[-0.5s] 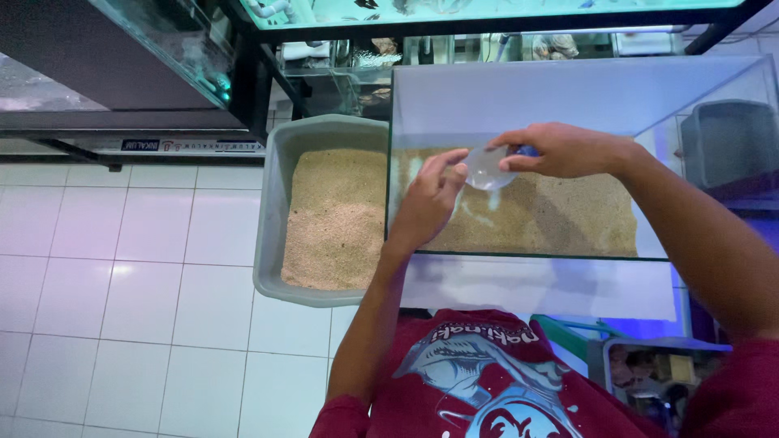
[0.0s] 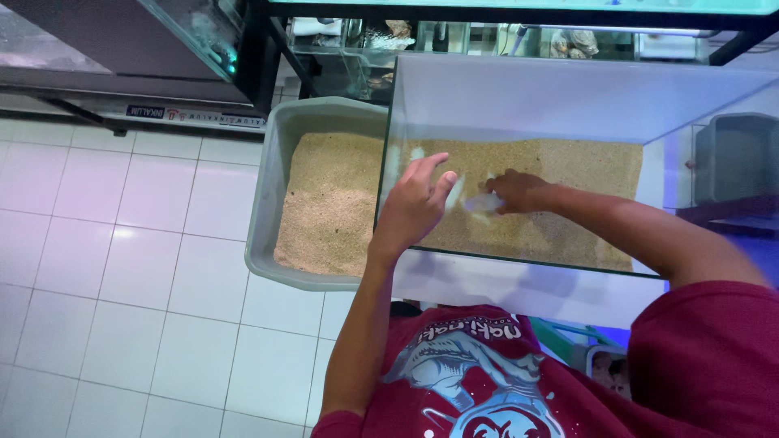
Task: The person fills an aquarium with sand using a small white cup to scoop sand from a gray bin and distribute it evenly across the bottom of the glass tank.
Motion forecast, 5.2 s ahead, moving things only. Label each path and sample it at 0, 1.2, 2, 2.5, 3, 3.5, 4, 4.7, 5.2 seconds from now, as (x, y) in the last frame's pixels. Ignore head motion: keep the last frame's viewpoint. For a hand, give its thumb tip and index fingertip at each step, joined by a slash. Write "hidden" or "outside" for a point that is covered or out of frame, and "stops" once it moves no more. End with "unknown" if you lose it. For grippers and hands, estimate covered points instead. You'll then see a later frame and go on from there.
small translucent white scoop cup: (483, 202) (468, 201) (382, 161) (293, 185) (323, 206) (353, 202) (350, 202) (347, 202) (342, 202)
left hand: (451, 179)/(450, 161) (446, 175)/(438, 150) (341, 148)/(370, 126) (245, 194)/(271, 180) (270, 224)/(282, 217) (294, 225)/(305, 217) (344, 239)/(331, 222) (339, 261)/(339, 257) (372, 265)/(374, 267)
right hand: (498, 221)/(490, 201) (480, 198)/(478, 204) (393, 148)/(381, 154) (300, 177)/(308, 182) (326, 211)/(344, 206) (357, 203)/(370, 199) (350, 196)/(366, 195) (340, 213)/(363, 202) (333, 215)/(356, 202)

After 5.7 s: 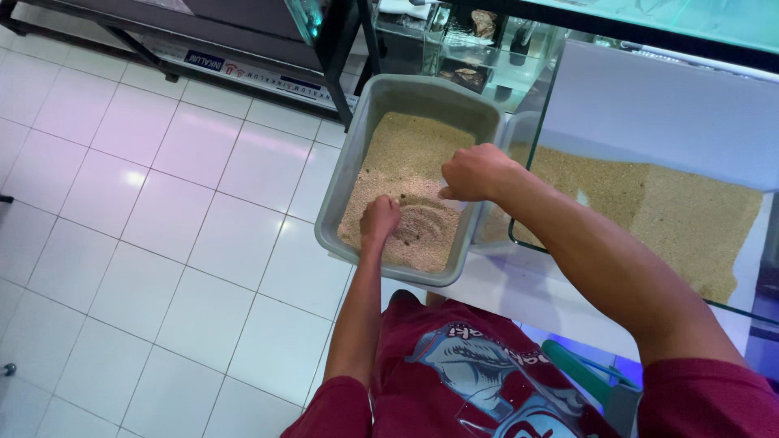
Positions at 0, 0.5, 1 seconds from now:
small translucent white scoop cup: (447, 190) (436, 177) (409, 159)
left hand: (400, 208)/(400, 216) (396, 206)/(394, 189) (395, 167)/(399, 155)
right hand: (442, 203)/(461, 196) (428, 194)/(449, 184) (428, 160)/(419, 151)

